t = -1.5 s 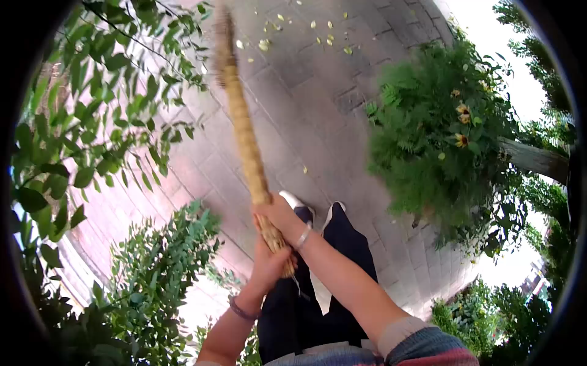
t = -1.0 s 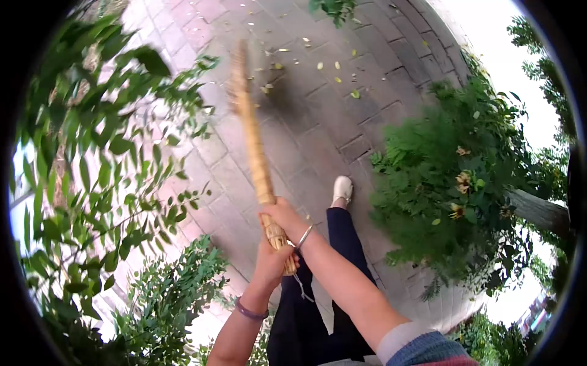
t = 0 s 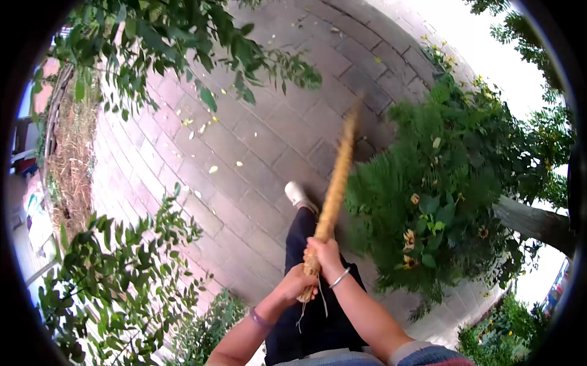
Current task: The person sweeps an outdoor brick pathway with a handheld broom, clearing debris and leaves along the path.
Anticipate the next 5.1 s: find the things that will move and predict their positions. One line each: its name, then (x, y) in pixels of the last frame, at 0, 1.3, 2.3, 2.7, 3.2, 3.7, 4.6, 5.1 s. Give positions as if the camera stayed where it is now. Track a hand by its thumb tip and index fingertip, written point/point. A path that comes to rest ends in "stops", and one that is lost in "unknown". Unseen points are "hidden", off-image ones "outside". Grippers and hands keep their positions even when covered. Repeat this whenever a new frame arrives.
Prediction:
straw hand broom: (336, 192) (406, 36) (401, 31) (394, 29) outside (338, 2) outside outside
left hand: (319, 282)/(317, 275) (424, 74)/(422, 75) (402, 42)/(401, 43) (389, 40)/(389, 44) (361, 19)/(359, 20) (349, 8)/(347, 11) outside outside
right hand: (309, 239)/(311, 243) (398, 62)/(402, 70) (385, 43)/(389, 48) (374, 34)/(379, 43) (333, 7)/(336, 14) (327, 11)/(329, 13) outside outside

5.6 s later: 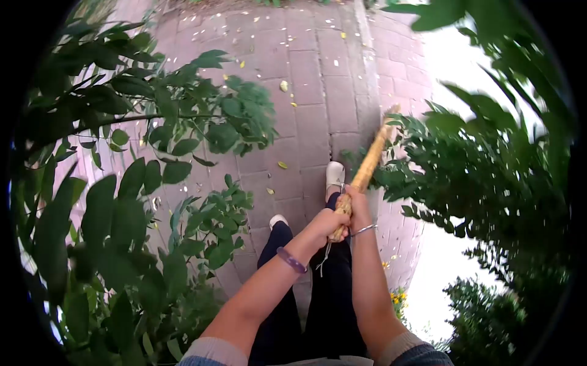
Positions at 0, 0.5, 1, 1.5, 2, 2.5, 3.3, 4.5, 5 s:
straw hand broom: (365, 172) (344, 51) (266, 50) (271, 152) (285, 223) (234, 279) (213, 264) (323, 213) (368, 57)
left hand: (347, 223)/(345, 222) (363, 115)/(363, 115) (319, 86)/(318, 86) (291, 229)/(290, 227) (279, 323)/(277, 316) (282, 329)/(277, 322) (271, 295)/(268, 292) (403, 272)/(407, 264) (427, 161)/(428, 161)
right hand: (345, 187)/(343, 193) (341, 85)/(344, 93) (276, 72)/(281, 75) (264, 193)/(268, 194) (266, 285)/(270, 286) (242, 308)/(246, 302) (235, 287)/(242, 283) (358, 257)/(363, 255) (398, 126)/(401, 132)

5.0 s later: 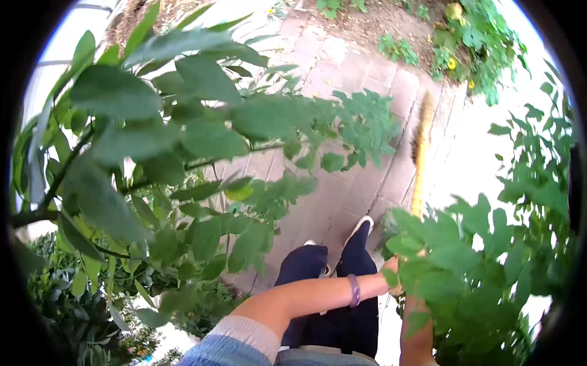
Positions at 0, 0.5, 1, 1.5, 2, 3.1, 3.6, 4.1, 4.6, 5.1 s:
straw hand broom: (419, 181) (413, 106) (274, 19) (274, 10) (328, 35) (274, 7) (263, 75) (212, 41) (236, 129) (213, 136)
left hand: (405, 276)/(406, 276) (401, 126)/(399, 127) (275, 50)/(274, 53) outside/(322, 4) outside outside (279, 52)/(279, 54) (246, 20)/(247, 27) (238, 69)/(241, 72) (236, 66)/(238, 76)
right hand: (406, 242)/(405, 246) (395, 133)/(393, 136) (262, 39)/(267, 42) (288, 10)/(293, 10) (354, 24)/(360, 24) (293, 8)/(296, 8) (280, 56)/(285, 63) (233, 40)/(236, 37) (252, 106)/(257, 107) (223, 108)/(228, 108)

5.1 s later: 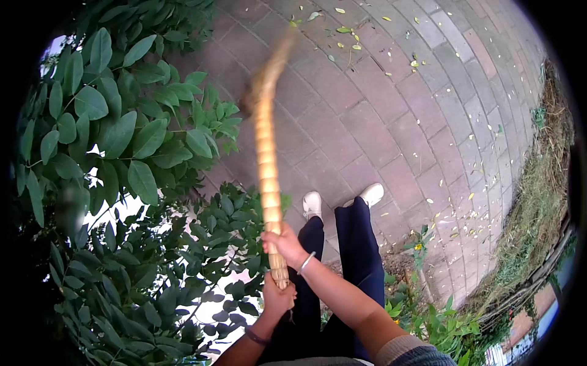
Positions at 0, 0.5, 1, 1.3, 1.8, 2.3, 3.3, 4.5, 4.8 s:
straw hand broom: (266, 156) (355, 156) (311, 107) (463, 163) (270, 39) (423, 2) outside (484, 49) (528, 53)
left hand: (291, 284)/(282, 274) (308, 268)/(305, 254) (337, 175)/(338, 171) (392, 233)/(390, 218) (343, 99)/(343, 94) (343, 44)/(333, 39) (396, 26)/(388, 15) (492, 93)/(483, 88) (526, 80)/(517, 71)
right hand: (263, 233)/(267, 227) (318, 206)/(320, 204) (305, 129)/(302, 132) (419, 182)/(417, 186) (284, 74)/(288, 81) (368, 19)/(375, 26) (407, 2)/(405, 5) (476, 62)/(474, 65) (515, 52)/(510, 54)

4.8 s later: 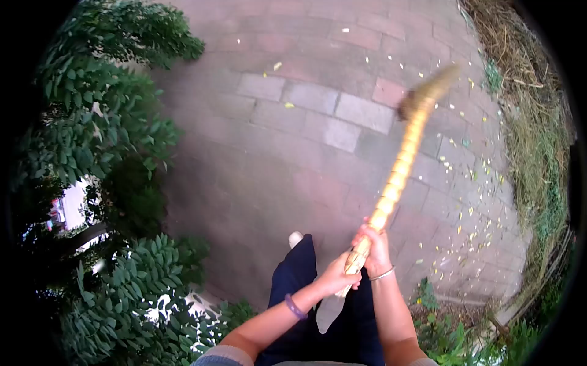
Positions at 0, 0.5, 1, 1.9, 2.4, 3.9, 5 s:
straw hand broom: (401, 170) (266, 100) (240, 104) (190, 104) (218, 22) outside outside
left hand: (360, 276)/(358, 263) (278, 160)/(280, 156) (235, 180)/(236, 174) (209, 112)/(211, 113) (201, 60)/(201, 60) outside outside
right hand: (363, 228)/(367, 219) (267, 135)/(268, 140) (226, 149)/(232, 150) (196, 122)/(199, 126) (201, 49)/(204, 49) outside outside

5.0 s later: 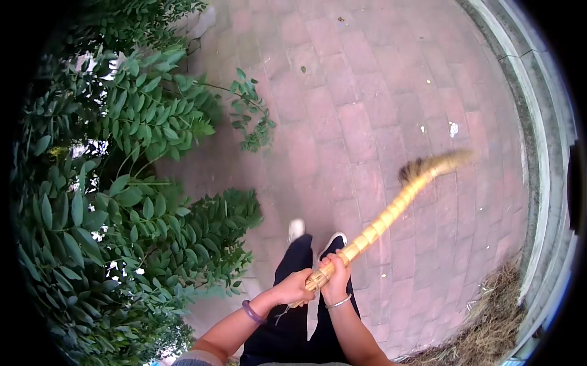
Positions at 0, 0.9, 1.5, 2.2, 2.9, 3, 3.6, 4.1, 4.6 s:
straw hand broom: (389, 215) (364, 59) (287, 20) outside (353, 1) (338, 5) (478, 87) (487, 62) (484, 57)
left hand: (314, 295)/(314, 284) (275, 110)/(281, 106) (285, 49)/(286, 50) outside (300, 13)/(306, 15) (300, 30)/(306, 31) (415, 62)/(415, 64) (479, 58)/(479, 63) (476, 61)/(475, 63)
right hand: (330, 255)/(336, 249) (308, 83)/(314, 87) (278, 38)/(277, 42) outside (314, 2)/(315, 7) (311, 8)/(310, 13) (438, 60)/(437, 66) (475, 57)/(470, 56) (475, 47)/(471, 50)

